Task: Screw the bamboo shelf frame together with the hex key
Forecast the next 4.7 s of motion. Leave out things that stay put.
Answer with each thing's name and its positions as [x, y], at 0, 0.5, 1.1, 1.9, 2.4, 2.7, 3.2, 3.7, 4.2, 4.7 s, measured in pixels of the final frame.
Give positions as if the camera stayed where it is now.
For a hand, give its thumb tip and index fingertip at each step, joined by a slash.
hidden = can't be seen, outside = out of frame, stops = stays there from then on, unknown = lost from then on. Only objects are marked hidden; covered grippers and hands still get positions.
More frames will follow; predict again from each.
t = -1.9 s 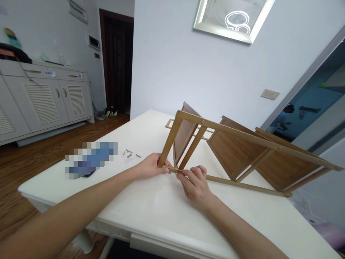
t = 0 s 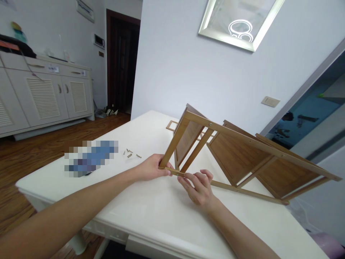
bamboo shelf frame: [238, 158] [236, 157] [237, 157] [235, 159] [216, 154] [208, 151] [226, 155] [220, 155] [223, 157] [223, 157]
small metal hex key: [181, 177] [180, 175] [180, 177] [170, 179] [188, 181] [221, 170] [240, 146] [238, 149] [242, 151] [244, 150]
left hand: [170, 173]/[171, 172] [170, 173]/[171, 171] [169, 171]/[171, 168] [165, 165]/[162, 162] [150, 152]/[148, 148] [142, 148]/[141, 143] [216, 139]/[219, 128] [231, 145]/[227, 144] [236, 148]/[230, 146] [237, 148]/[231, 146]
right hand: [186, 179]/[179, 179] [183, 179]/[180, 180] [184, 180]/[182, 180] [174, 183]/[174, 185] [193, 186]/[190, 185] [226, 176]/[223, 171] [245, 149]/[243, 147] [242, 153]/[240, 150] [247, 155]/[245, 150] [248, 155]/[246, 150]

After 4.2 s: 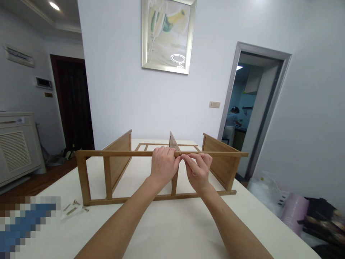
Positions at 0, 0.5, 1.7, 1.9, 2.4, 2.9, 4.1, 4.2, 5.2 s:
bamboo shelf frame: [175, 167] [174, 166] [175, 167] [175, 166] [175, 168] [174, 161] stops
small metal hex key: [181, 157] [181, 155] [182, 156] [183, 156] [178, 184] [177, 195] [178, 193] [178, 194] [176, 193]
left hand: [179, 155]/[176, 155] [180, 155]/[176, 155] [176, 155]/[177, 151] [175, 181]/[177, 178] [167, 197]/[165, 200] [167, 191]/[165, 193] [167, 190]/[166, 191] [167, 191]/[166, 191] [164, 187]/[163, 190]
right hand: [187, 159]/[183, 155] [187, 158]/[181, 155] [187, 159]/[181, 156] [189, 159]/[182, 157] [184, 185]/[179, 185] [180, 197]/[177, 198] [181, 194]/[178, 195] [181, 194]/[178, 195] [177, 194]/[174, 195]

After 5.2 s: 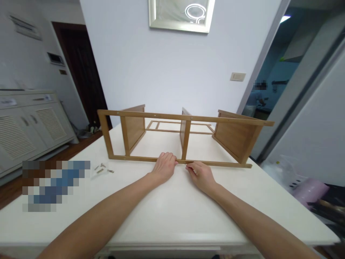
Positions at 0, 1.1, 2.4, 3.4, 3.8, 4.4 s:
bamboo shelf frame: [185, 135] [175, 140] [181, 141] stops
small metal hex key: [187, 166] [262, 136] [257, 137] stops
left hand: [176, 161]/[174, 163] [167, 161]/[167, 164] [250, 136]/[237, 135] [253, 135]/[239, 136] [253, 136]/[239, 136] [248, 137]/[239, 137]
right hand: [188, 167]/[185, 168] [264, 137]/[260, 136] [262, 140]/[256, 135] stops

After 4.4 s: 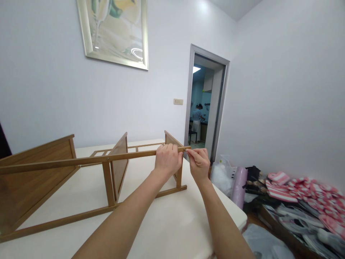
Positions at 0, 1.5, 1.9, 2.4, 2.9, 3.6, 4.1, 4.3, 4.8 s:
left hand: [181, 152]/[176, 152] [173, 150]/[162, 156] [173, 150]/[162, 156] [173, 150]/[162, 155] [173, 150]/[162, 156] [171, 151]/[163, 153] [168, 156]/[173, 146] [173, 155]/[173, 147] [171, 155]/[173, 147]

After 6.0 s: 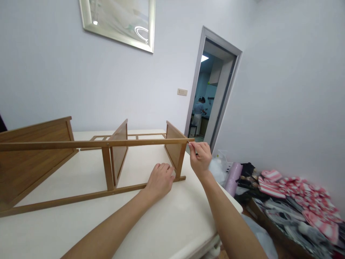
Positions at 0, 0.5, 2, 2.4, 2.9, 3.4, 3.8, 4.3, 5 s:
small metal hex key: [189, 143] [193, 149] [185, 176] [185, 176] [185, 179] [184, 179] [182, 178] [129, 176] [2, 239]
left hand: [172, 175]/[174, 170] [177, 178]/[175, 179] [181, 176]/[176, 177] [181, 176]/[176, 177] [181, 177]/[176, 177] [180, 178]/[176, 177] [180, 177]/[176, 178] [145, 199]/[146, 194] outside
right hand: [191, 145]/[189, 145] [195, 152]/[192, 150] [189, 179]/[184, 177] [188, 181]/[184, 178] [188, 179]/[184, 179] [187, 180]/[184, 182] [183, 180]/[181, 179] [124, 182]/[121, 183] outside

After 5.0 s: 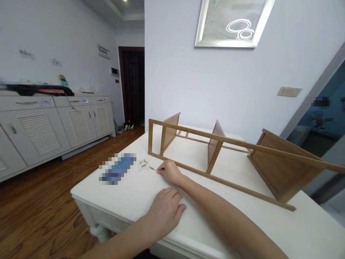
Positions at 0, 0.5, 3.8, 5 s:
bamboo shelf frame: [215, 150] [215, 150] hidden [272, 190]
left hand: [182, 203]/[182, 202] [181, 173]/[179, 167] unknown
right hand: [160, 170]/[157, 172] [220, 175]/[214, 173] unknown

